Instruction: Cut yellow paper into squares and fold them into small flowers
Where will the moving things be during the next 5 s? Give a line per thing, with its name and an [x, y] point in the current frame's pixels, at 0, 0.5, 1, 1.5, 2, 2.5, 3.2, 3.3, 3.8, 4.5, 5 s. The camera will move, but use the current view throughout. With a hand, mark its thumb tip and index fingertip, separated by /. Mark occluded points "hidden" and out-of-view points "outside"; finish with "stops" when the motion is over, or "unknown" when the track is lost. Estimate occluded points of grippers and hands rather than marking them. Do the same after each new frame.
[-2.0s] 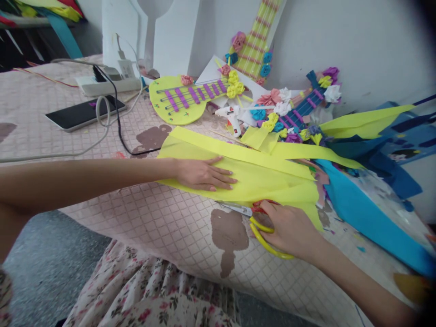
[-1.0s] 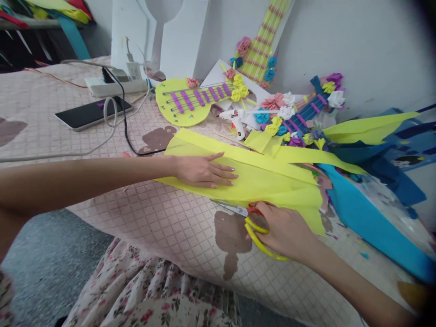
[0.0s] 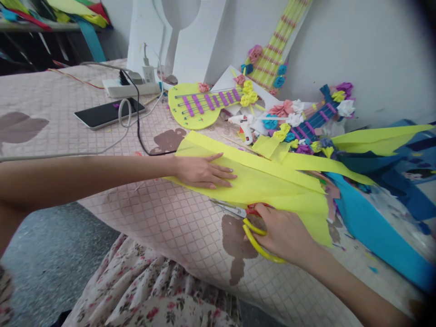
scissors with red and yellow handles: [249, 221] [242, 215] [243, 216] [235, 212] [235, 212] [228, 209] [228, 208] [226, 207] [222, 207] [215, 203] [214, 202]
left hand: [216, 189]/[236, 190] [212, 188]/[231, 189] [212, 185]/[230, 186] [205, 183]/[226, 182] [205, 183]/[225, 183] [205, 183]/[225, 182] [198, 177]/[217, 177] [198, 177]/[216, 177] [197, 178]/[215, 178] [197, 178]/[215, 177] [193, 171]/[211, 171]
right hand: [248, 228]/[255, 215] [240, 226]/[249, 212] [241, 227]/[249, 212] [232, 222]/[242, 208] [232, 224]/[243, 209] [226, 217]/[235, 205] [225, 218]/[235, 204] [223, 217]/[233, 204] [220, 217]/[229, 203] [211, 213]/[222, 200] [210, 212]/[221, 198]

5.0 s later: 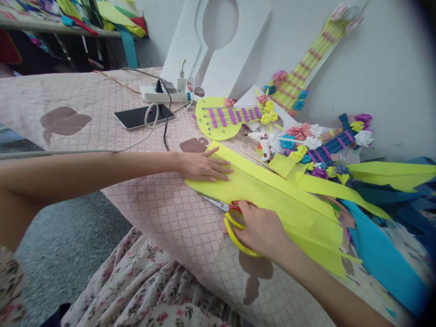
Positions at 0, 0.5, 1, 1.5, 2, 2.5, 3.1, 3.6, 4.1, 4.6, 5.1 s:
scissors with red and yellow handles: [232, 213] [226, 210] [222, 208] [218, 206] [231, 232] [246, 241] stops
wide yellow paper strip: [256, 195] [256, 195] [256, 195] [256, 195] [256, 195] [256, 195] [264, 201] [268, 184] [270, 184] [270, 192] [272, 193]
left hand: [216, 181]/[233, 183] [215, 182]/[231, 184] [214, 182]/[231, 183] [214, 183]/[232, 183] [214, 181]/[233, 181] [242, 193]/[244, 189] [254, 189]/[245, 186] [242, 160]/[237, 158] [243, 154]/[243, 150] [249, 185]/[252, 181] [248, 182]/[253, 180]
right hand: [228, 224]/[239, 211] [224, 219]/[234, 209] [219, 216]/[230, 205] [213, 216]/[227, 204] [234, 240]/[239, 227] [284, 227]/[283, 228] [286, 216]/[285, 210] [311, 209]/[304, 208] [323, 200]/[318, 204] [292, 209]/[292, 205] [295, 208]/[296, 207]

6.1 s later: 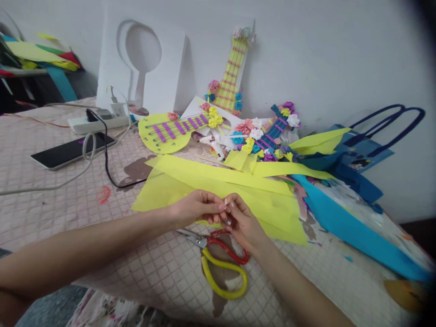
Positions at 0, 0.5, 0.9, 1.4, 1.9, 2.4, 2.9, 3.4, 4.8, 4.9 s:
right hand: [229, 202]/[228, 206] [229, 202]/[228, 205] [229, 203]/[227, 205] [229, 203]/[228, 206] [229, 201]/[229, 205] [229, 202]/[229, 206] [229, 202]/[229, 206] [230, 202]/[229, 206] [255, 198]/[257, 197] [259, 196]/[257, 185]

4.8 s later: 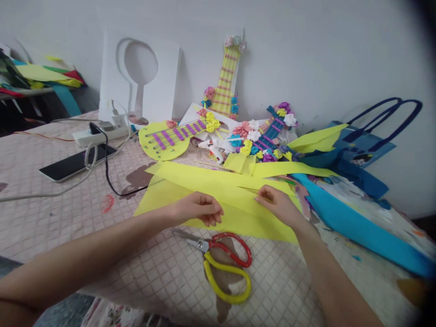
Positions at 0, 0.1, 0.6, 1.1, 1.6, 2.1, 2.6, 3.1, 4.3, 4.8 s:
wide yellow paper strip: [232, 193] [232, 193] [249, 196] [256, 203] [231, 240] [211, 254] [214, 225] [211, 226] [213, 213] [216, 209]
left hand: [225, 208]/[222, 216] [226, 215]/[225, 219] [212, 184]/[213, 180] [221, 198]/[237, 226] [210, 187]/[224, 194] [195, 170]/[201, 166] [208, 180]/[213, 179] [202, 165]/[219, 175] [204, 178]/[206, 174] [202, 174]/[201, 173]
right hand: [256, 199]/[257, 198] [258, 198]/[256, 187] [273, 200]/[271, 197] [277, 202]/[264, 199] [257, 243]/[248, 236] [233, 230]/[226, 224] [220, 220]/[214, 212] [216, 224]/[212, 219] [219, 224]/[220, 203] [224, 221]/[224, 204]

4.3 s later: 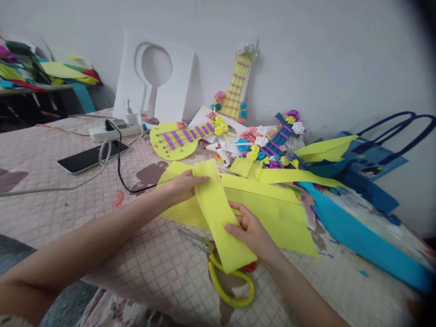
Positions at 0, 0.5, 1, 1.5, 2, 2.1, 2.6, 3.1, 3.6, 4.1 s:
wide yellow paper strip: [220, 214] [223, 212] [228, 209] [231, 219] [227, 207] [226, 204] [218, 192] [218, 185] [226, 184] [226, 185]
left hand: [213, 180]/[214, 176] [211, 175]/[210, 175] [212, 180]/[210, 174] [217, 188]/[215, 179] [210, 176]/[209, 167] [209, 175]/[208, 167] [200, 167]/[199, 159] [198, 165]/[198, 158] [197, 168]/[195, 164] [199, 171]/[196, 170]
right hand: [226, 226]/[226, 206] [231, 224]/[230, 207] [238, 218]/[236, 201] [237, 212]/[235, 207] [237, 224]/[229, 217] [237, 224]/[228, 214] [239, 221]/[238, 218] [244, 216]/[243, 214] [255, 201]/[258, 204] [259, 198]/[263, 202]

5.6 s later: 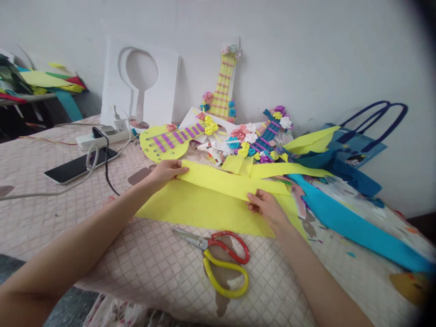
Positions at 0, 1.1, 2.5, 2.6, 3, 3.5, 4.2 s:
wide yellow paper strip: [218, 182] [220, 185] [217, 177] [217, 178] [217, 178] [220, 184] [220, 200]
left hand: [189, 172]/[185, 170] [191, 171]/[188, 172] [188, 167]/[183, 168] [188, 166]/[183, 168] [188, 167]/[183, 168] [189, 169]/[185, 170] [233, 190]/[231, 178]
right hand: [247, 194]/[251, 198] [258, 188]/[259, 195] [248, 196]/[253, 198] [249, 196]/[255, 198] [254, 190]/[255, 196] [261, 186]/[258, 193] [239, 199]/[243, 204]

